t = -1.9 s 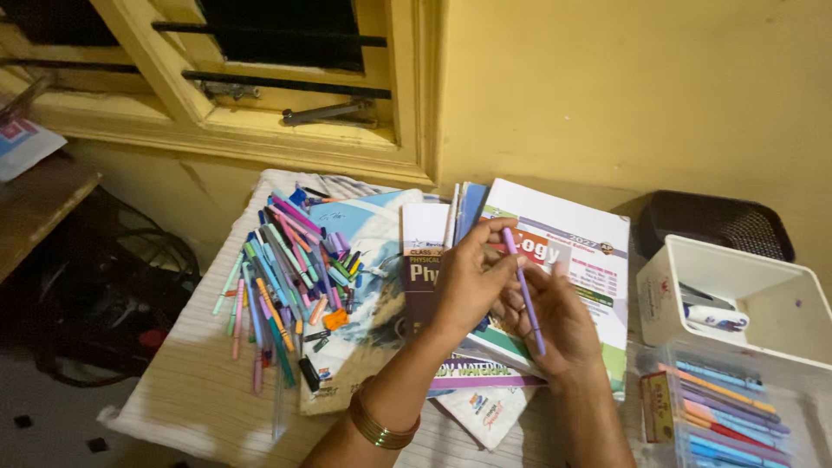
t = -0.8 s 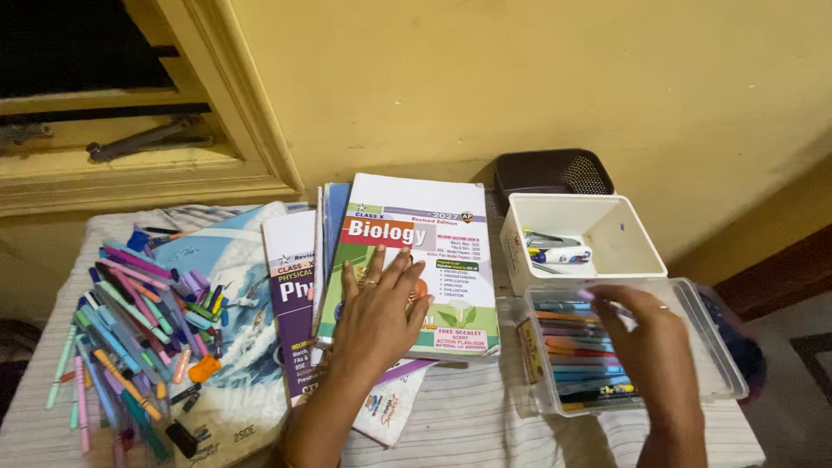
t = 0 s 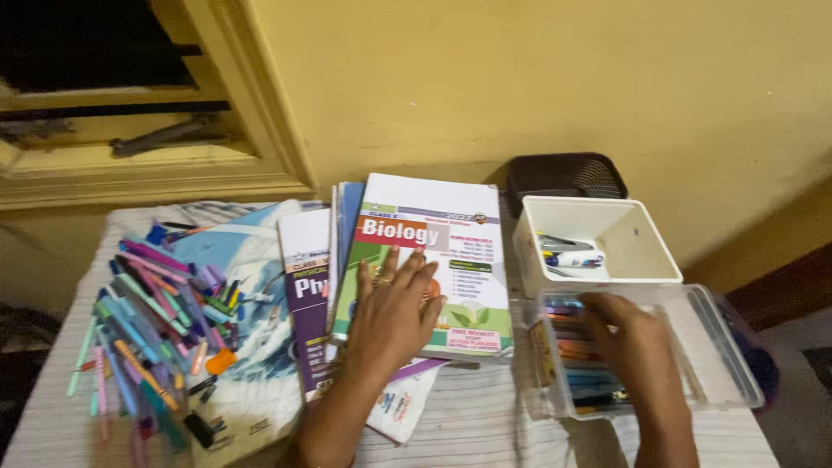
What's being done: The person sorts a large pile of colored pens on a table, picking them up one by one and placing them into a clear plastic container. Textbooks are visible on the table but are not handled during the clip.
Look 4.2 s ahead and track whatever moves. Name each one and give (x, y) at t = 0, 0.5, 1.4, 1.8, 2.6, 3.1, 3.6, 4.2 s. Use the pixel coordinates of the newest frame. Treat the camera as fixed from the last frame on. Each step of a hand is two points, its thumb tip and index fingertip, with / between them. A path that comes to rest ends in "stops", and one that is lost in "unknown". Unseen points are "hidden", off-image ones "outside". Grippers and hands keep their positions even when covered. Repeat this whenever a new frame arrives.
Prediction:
mint green pen: (81, 358) (81, 358) (103, 334) (120, 323) (654, 326) (594, 325) (599, 328) (599, 328)
left hand: (441, 297)/(429, 264) (362, 308)/(355, 277) (100, 352)/(91, 333) (133, 341)/(113, 313) (464, 333)/(452, 289) (467, 335)/(458, 292) (415, 336)/(415, 307) (77, 366)/(77, 352)
right hand: (588, 310)/(587, 294) (359, 307)/(350, 266) (328, 310)/(326, 291) (327, 308)/(323, 287) (642, 321)/(636, 298) (610, 348)/(591, 315) (421, 315)/(413, 266) (384, 317)/(381, 273)

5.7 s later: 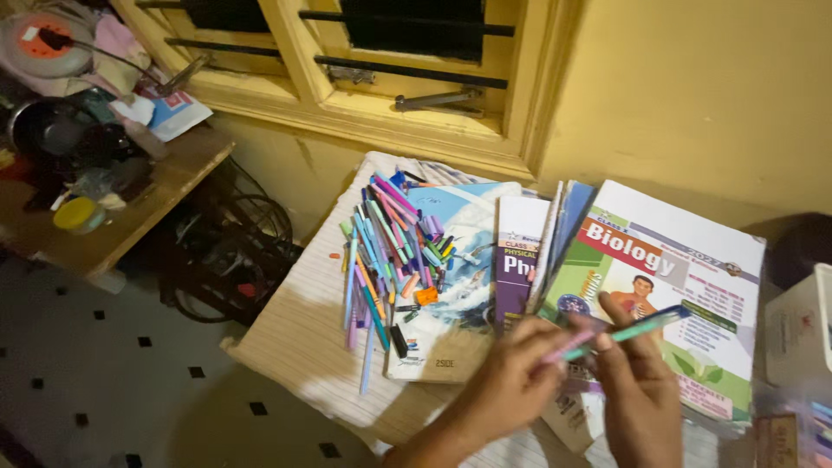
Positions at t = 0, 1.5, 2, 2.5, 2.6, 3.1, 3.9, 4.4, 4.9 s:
pink and green pens: (601, 338) outside outside hidden hidden hidden hidden hidden hidden
light blue pen with green cap: (350, 279) (350, 279) (350, 279) (350, 279) (350, 279) (340, 271) (622, 361) outside outside
left hand: (557, 369)/(573, 335) (662, 443)/(671, 378) (640, 427)/(657, 388) (504, 324)/(513, 290) (436, 283)/(436, 254) (338, 279)/(333, 266) (601, 385)/(609, 348) (667, 436)/(691, 379) (654, 432)/(691, 379)
right hand: (604, 344)/(604, 308) outside outside (615, 325)/(632, 277) (595, 321)/(611, 276) (598, 321)/(612, 281) (605, 373)/(614, 338) outside outside

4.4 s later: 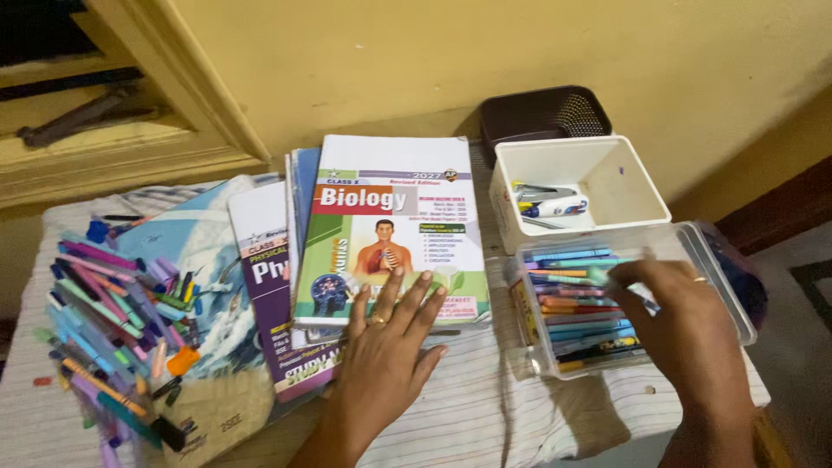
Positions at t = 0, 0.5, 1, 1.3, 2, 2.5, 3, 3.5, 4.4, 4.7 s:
light blue pen with green cap: (627, 289) (586, 334) hidden hidden hidden hidden hidden hidden hidden hidden
translucent lavender pen: hidden hidden hidden (62, 457) (35, 409) (10, 412) (487, 296) (585, 302) hidden hidden
left hand: (445, 348)/(441, 288) (441, 347)/(444, 287) (420, 351)/(417, 306) (246, 340)/(225, 302) (77, 392)/(55, 380) (93, 382)/(52, 364) (396, 378)/(377, 320) (426, 365)/(428, 324) (338, 357)/(339, 324) (133, 368)/(118, 339)
right hand: (610, 289)/(609, 271) (586, 330)/(577, 305) (441, 312)/(434, 254) (362, 282)/(362, 228) (372, 276)/(371, 227) (358, 281)/(353, 234) (496, 297)/(492, 283) (602, 306)/(597, 289) (392, 348)/(375, 315) (280, 350)/(257, 306)

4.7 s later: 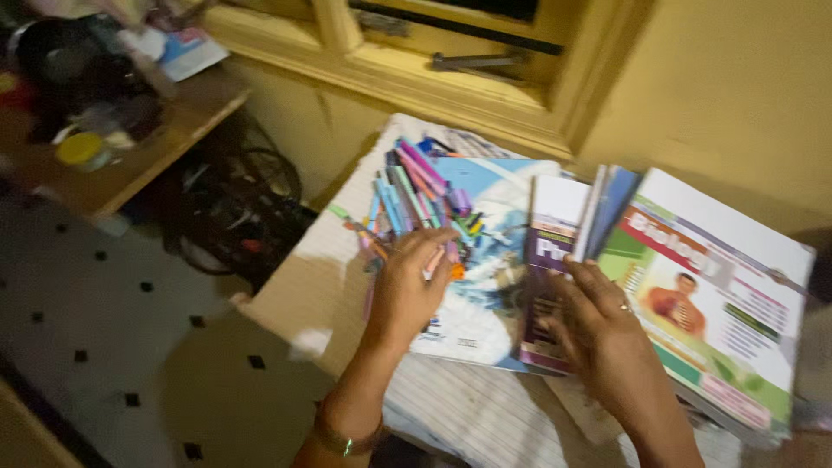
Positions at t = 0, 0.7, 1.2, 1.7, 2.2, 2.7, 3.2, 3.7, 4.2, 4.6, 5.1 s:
teal pen with purple cap: hidden (393, 290) (546, 313) outside outside hidden hidden hidden hidden hidden hidden
gray pen with green cap: (355, 225) (355, 225) (355, 225) (355, 225) (355, 225) (355, 225) (355, 225) (362, 222) (375, 200) (576, 348) hidden
left hand: (446, 261)/(450, 235) (369, 234)/(353, 212) (535, 302)/(541, 278) (660, 413)/(689, 375) (654, 418)/(678, 384) (661, 406)/(685, 380) (406, 224)/(408, 206) (349, 213)/(361, 210) (369, 221)/(373, 204) (545, 347)/(550, 339) (607, 368)/(622, 348)
right hand: (548, 325)/(557, 279) (531, 309)/(540, 271) (558, 352)/(562, 305) outside outside (805, 459)/outside (585, 322)/(618, 271) (588, 321)/(620, 271) (587, 320)/(619, 273) (609, 370)/(613, 325) (760, 410)/(765, 372)

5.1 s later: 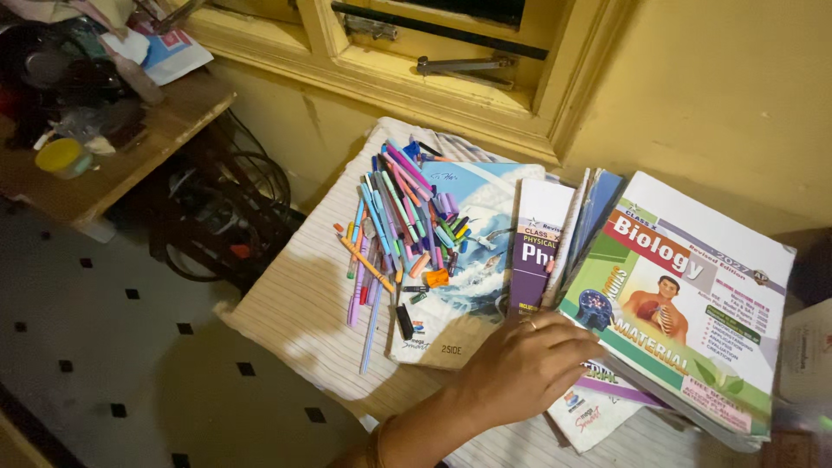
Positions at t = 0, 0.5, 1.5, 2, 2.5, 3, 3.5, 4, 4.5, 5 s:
orange pen: (368, 264) (368, 264) (380, 274) (373, 270) (387, 271) (409, 276) (429, 272) (433, 268) (404, 305) (433, 265)
black marker: (404, 322) (404, 322) (404, 322) (404, 322) (404, 322) (404, 322) (404, 322) (404, 322) (409, 315) (418, 268)
translucent pale blue pen: (369, 338) (369, 338) (369, 338) (369, 338) (369, 338) (369, 338) (378, 292) (379, 294) (351, 286) (344, 260)
left hand: (585, 372)/(599, 351) (583, 373)/(597, 355) (354, 270)/(360, 250) (360, 271)/(358, 245) (354, 266)/(359, 250) (373, 277)/(372, 263) (383, 312)/(369, 309) (384, 312)/(369, 308) (350, 289)/(341, 279) (341, 281)/(345, 261)
right hand: (735, 407)/(737, 369) (720, 410)/(719, 374) (405, 298)/(394, 278) (396, 295)/(394, 286) (417, 289)/(421, 279) (427, 296)/(421, 272) (432, 289)/(436, 275) (433, 280)/(439, 274) (405, 322)/(415, 306) (426, 283)/(430, 270)

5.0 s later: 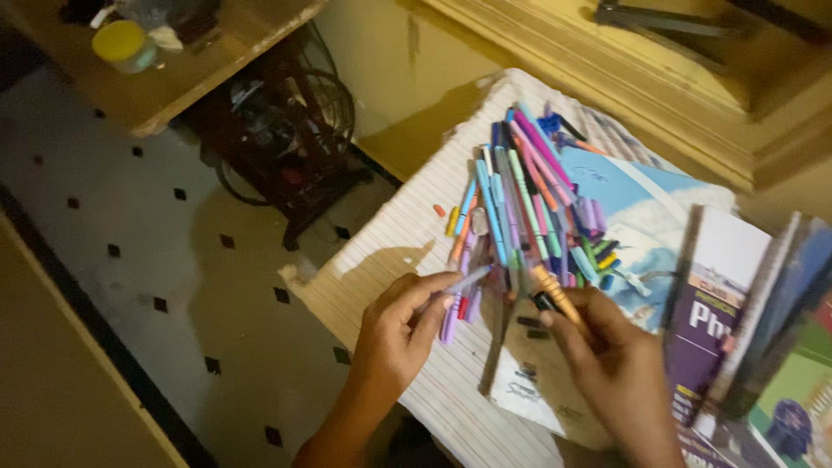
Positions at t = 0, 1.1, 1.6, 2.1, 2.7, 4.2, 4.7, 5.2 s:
orange pen: (563, 303) (506, 280) (518, 271) (498, 280) (527, 301) outside outside outside
black marker: (546, 304) (499, 318) (521, 299) (511, 307) (498, 309) outside outside outside
translucent pale blue pen: (462, 283) (449, 325) (466, 312) (461, 313) (456, 316) hidden hidden hidden
left hand: (445, 302)/(453, 277) (453, 330)/(436, 318) (460, 312)/(442, 306) (465, 321)/(463, 315) (454, 317)/(455, 336) outside outside outside
right hand: (548, 323)/(553, 304) (499, 299)/(489, 305) (498, 299)/(494, 295) (479, 306)/(468, 308) (490, 310)/(480, 303) outside outside outside

